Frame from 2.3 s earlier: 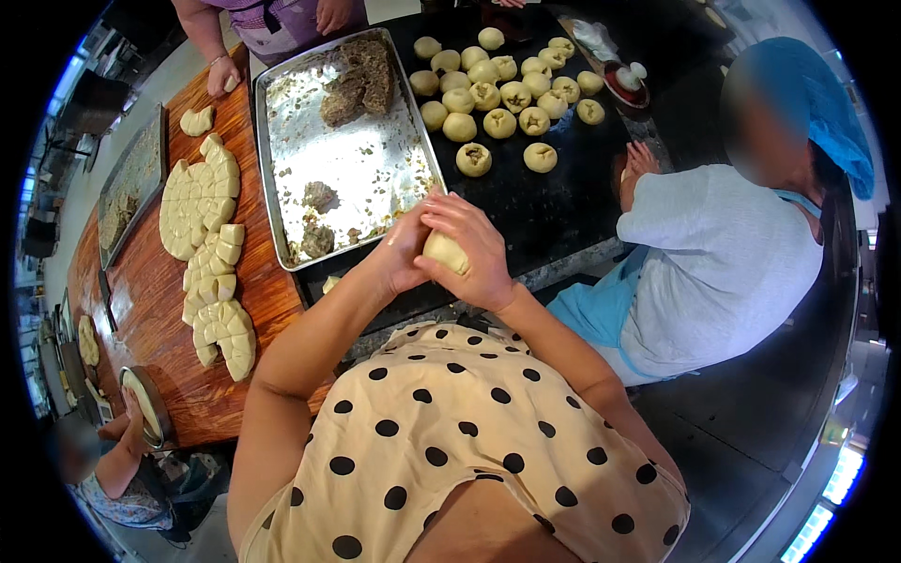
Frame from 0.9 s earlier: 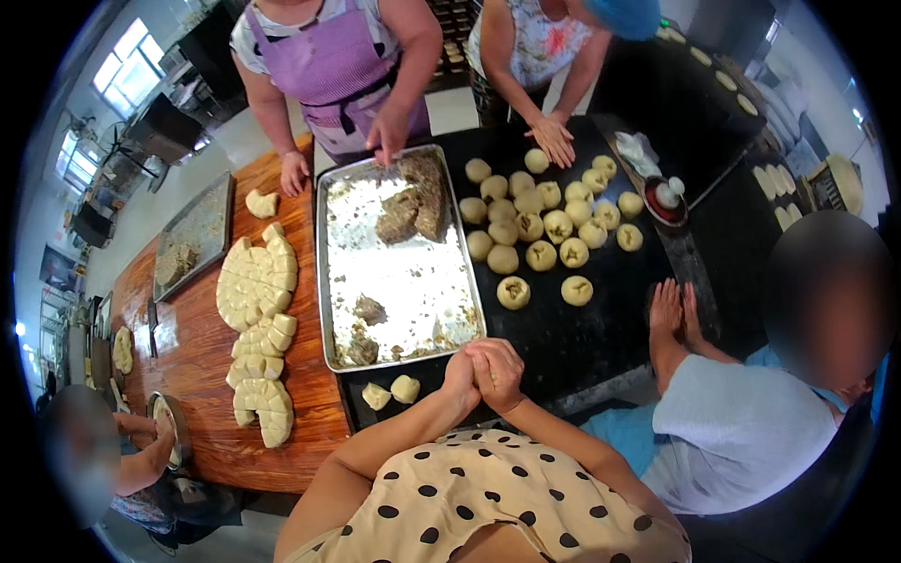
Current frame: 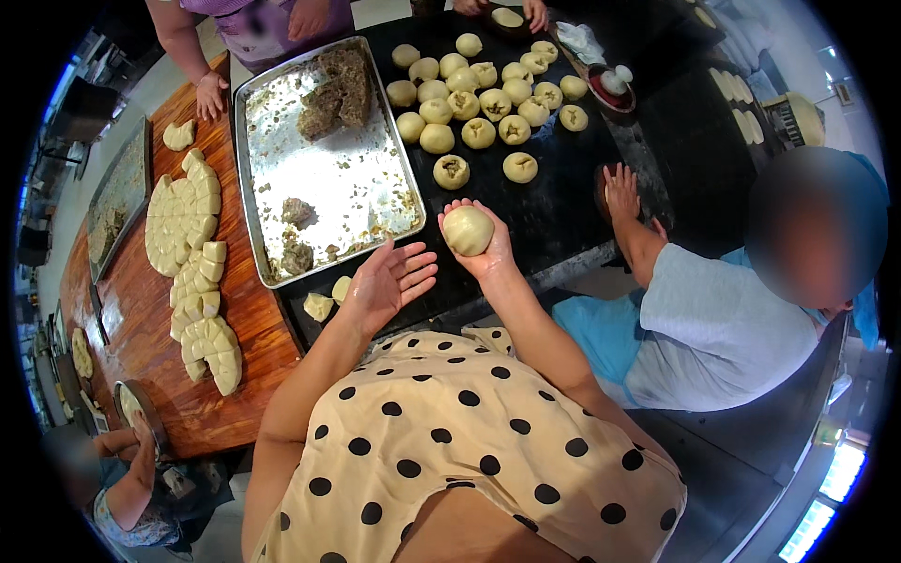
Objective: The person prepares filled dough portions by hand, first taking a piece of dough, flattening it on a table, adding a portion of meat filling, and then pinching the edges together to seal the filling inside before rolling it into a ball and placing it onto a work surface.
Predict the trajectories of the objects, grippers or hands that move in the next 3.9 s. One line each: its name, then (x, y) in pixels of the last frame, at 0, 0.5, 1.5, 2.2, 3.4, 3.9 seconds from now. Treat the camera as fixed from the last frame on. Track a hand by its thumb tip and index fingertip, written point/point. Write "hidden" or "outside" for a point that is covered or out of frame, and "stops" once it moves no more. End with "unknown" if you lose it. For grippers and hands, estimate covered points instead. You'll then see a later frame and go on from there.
smooth round dough ball: (467, 229) (482, 233) (490, 270) (495, 255) (569, 143) (569, 143)
piece of dough: (342, 290) (342, 290) (357, 287) (384, 287) (452, 254) hidden
left hand: (389, 237)/(424, 247) (387, 258)/(408, 264) (369, 301)/(349, 274) (386, 303)/(379, 269) (441, 289)/(439, 258) (394, 321)/(393, 312)
right hand: (478, 200)/(468, 201) (495, 206)/(487, 206) (491, 245)/(484, 248) (508, 227)/(501, 228) (478, 240)/(481, 231) (442, 230)/(467, 211)

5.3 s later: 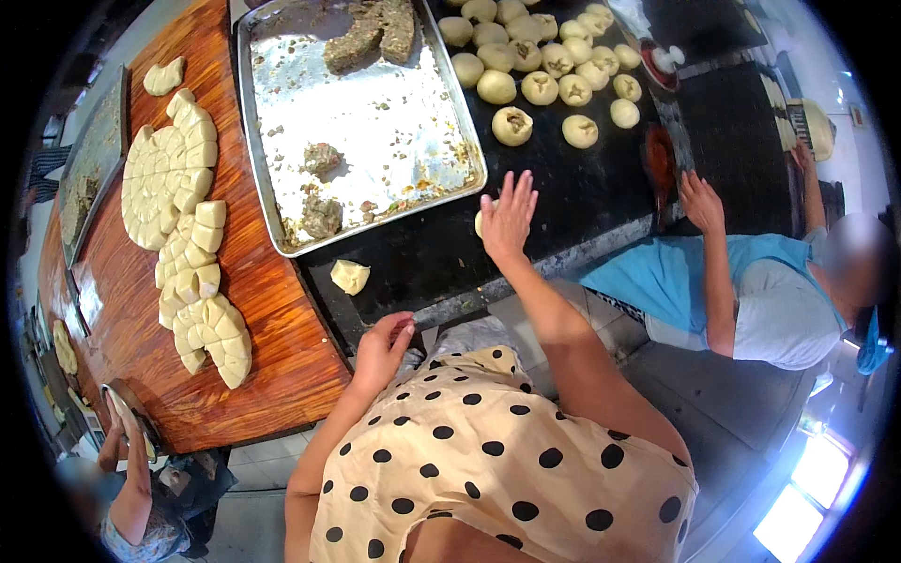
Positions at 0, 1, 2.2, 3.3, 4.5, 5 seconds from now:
piece of dough: (483, 222) (494, 237) (401, 265) (332, 248) (450, 170) (420, 212)
lump of meat filling: (322, 160) (322, 160) (322, 160) (333, 229) (452, 179) (418, 196)
left hand: (412, 326)/(410, 316) (491, 268)/(481, 216) (352, 247)/(399, 235) (299, 239)/(325, 221) (442, 138)/(448, 130) (398, 154)/(412, 147)
right hand: (483, 197)/(512, 172) (489, 162)/(523, 146) (430, 197)/(428, 186) (349, 243)/(326, 197) (469, 138)/(452, 124) (423, 143)/(399, 139)

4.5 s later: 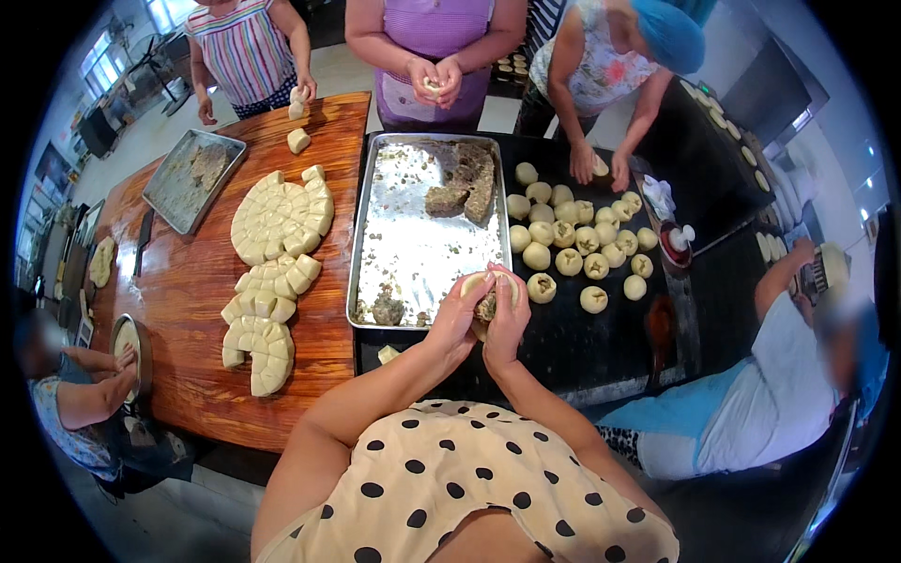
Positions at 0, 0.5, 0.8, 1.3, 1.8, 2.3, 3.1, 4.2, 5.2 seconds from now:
piece of dough: (486, 298) (460, 322) (459, 321) (458, 332) (477, 302) (453, 321) (463, 314) (459, 305) (448, 300)
lump of meat filling: (486, 304) (462, 311) (465, 309) (470, 307) (475, 303) (453, 311) (461, 307) (457, 301) (443, 292)
left hand: (486, 276)/(491, 274) (458, 281)/(467, 280) (451, 268)/(475, 286) (464, 270)/(457, 270) (463, 280)/(476, 278) (446, 276)/(462, 294) (431, 283)/(460, 282) (442, 269)/(469, 274) (428, 264)/(454, 270)
right hand: (502, 281)/(494, 271) (474, 277)/(461, 272) (469, 286)/(462, 279) (477, 280)/(463, 279) (479, 278)/(473, 270) (465, 287)/(448, 278) (486, 287)/(466, 275) (488, 277)/(475, 253) (442, 320)/(470, 250)

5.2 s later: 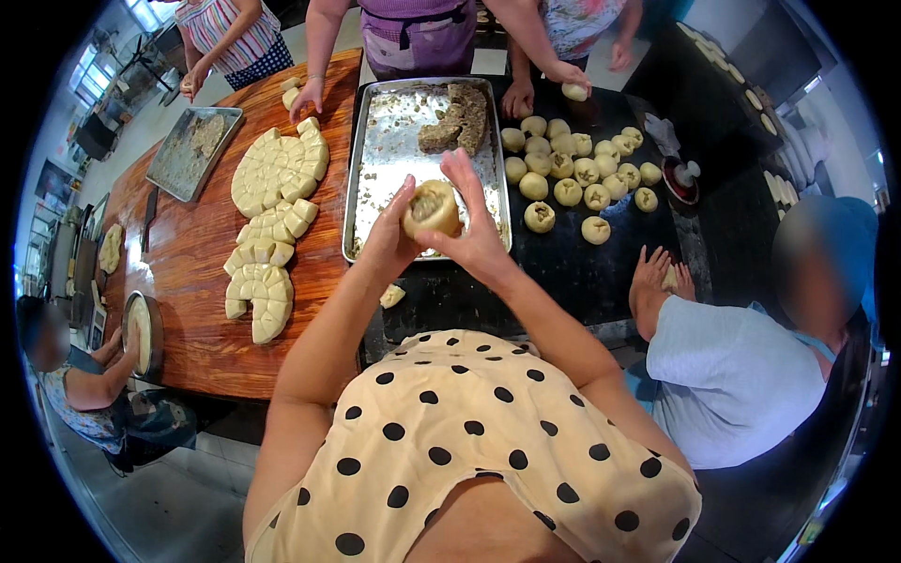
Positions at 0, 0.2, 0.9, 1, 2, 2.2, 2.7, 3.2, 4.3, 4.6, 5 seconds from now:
piece of dough: (431, 213) (443, 224) (466, 242) (468, 245) (479, 250) (459, 250) (453, 266) (482, 273) (466, 275) (482, 275) (467, 289)
lump of meat filling: (427, 205) (444, 221) (469, 247) (473, 249) (489, 248) hidden hidden hidden hidden hidden hidden
left hand: (410, 179)/(439, 187) (420, 188)/(455, 197) (460, 226)/(470, 211) (466, 227)/(473, 209) (414, 190)/(466, 191) (434, 204)/(477, 199) (439, 222)/(475, 216) (470, 229)/(507, 233) (466, 234)/(493, 250) (472, 209)/(512, 225) (476, 244)/(494, 261)
right hand: (421, 227)/(449, 160) (419, 251)/(452, 174) (439, 272)/(466, 191) (441, 265)/(468, 199) (452, 248)/(463, 227) (445, 239)/(448, 232) (429, 255)/(442, 239) (470, 258)/(484, 244) (455, 270)/(473, 233) (489, 259)/(482, 243) (448, 282)/(467, 232)

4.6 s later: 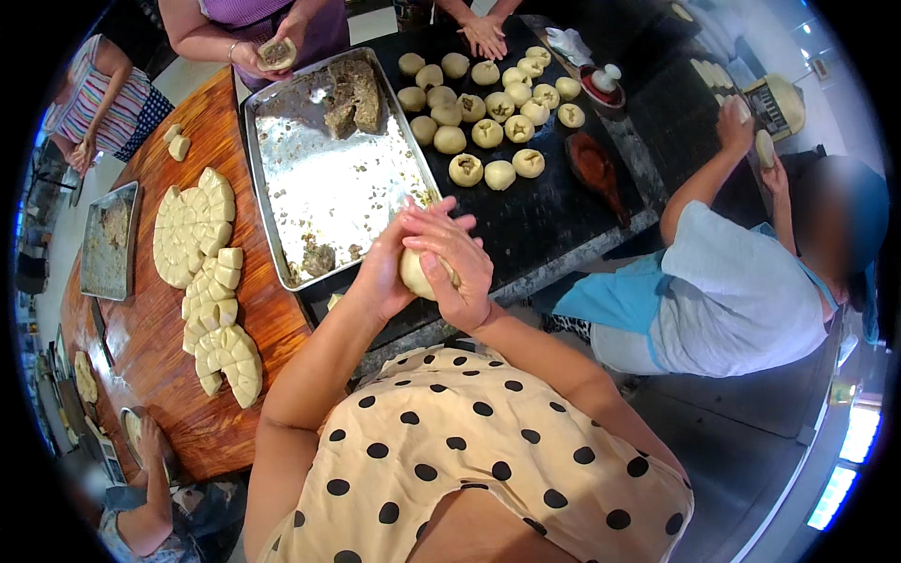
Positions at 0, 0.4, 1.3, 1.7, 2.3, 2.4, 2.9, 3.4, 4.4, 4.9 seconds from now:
piece of dough: (425, 272) (416, 286) (417, 283) (395, 292) (420, 284) (426, 287) (470, 213) stops
filled dough ball with open top: (466, 170) (466, 170) (466, 170) (466, 170) (466, 170) (466, 170) (466, 170) (461, 175) (471, 179) (470, 194)
left hand: (390, 201)/(438, 200) (408, 232)/(434, 241) (416, 234)/(440, 237) (382, 252)/(401, 245) (398, 243)/(418, 242) (407, 245)/(424, 244) (434, 231)/(448, 235) (436, 217)/(447, 223) (450, 166)/(473, 168) (450, 175)/(471, 170)
right hand: (427, 255)/(412, 239) (393, 291)/(392, 232) (386, 287)/(388, 246) (372, 273)/(365, 257) (389, 267)/(387, 256) (398, 265)/(394, 257) (469, 206)/(470, 195) (453, 190)/(463, 161) (453, 168)/(468, 140) (460, 169)/(464, 158)

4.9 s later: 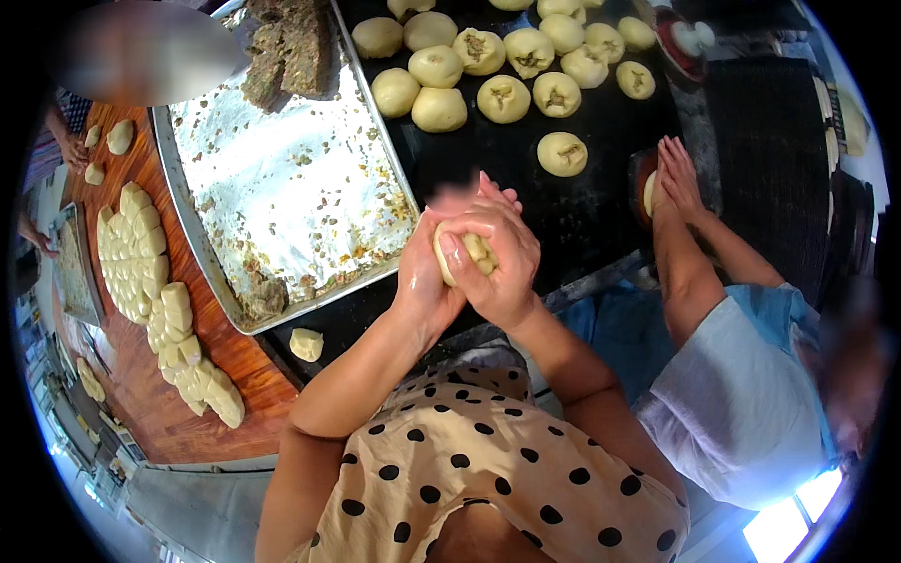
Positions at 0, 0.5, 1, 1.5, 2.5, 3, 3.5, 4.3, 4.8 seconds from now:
filled dough ball with open top: (463, 255) (469, 270) (488, 239) (547, 184) (622, 112) stops
filled dough ball with open top: (479, 52) (479, 52) (479, 52) (479, 52) (471, 56) (505, 46) (454, 180) (425, 224) (456, 259)
left hand: (433, 204)/(471, 194) (465, 205)/(502, 220) (470, 191)/(509, 192) (513, 141)/(532, 140) (395, 214)/(413, 210) (392, 157)/(421, 146) (426, 130)/(452, 117) (393, 183)/(420, 168) (403, 189)/(442, 174)
right hand: (447, 238)/(456, 212) (450, 273)/(455, 221) (492, 226)/(490, 202) (595, 163)/(567, 150) (481, 81)/(472, 40) (484, 77)/(508, 36) (427, 181)/(447, 127) (384, 243)/(401, 195) (410, 249)/(428, 236)

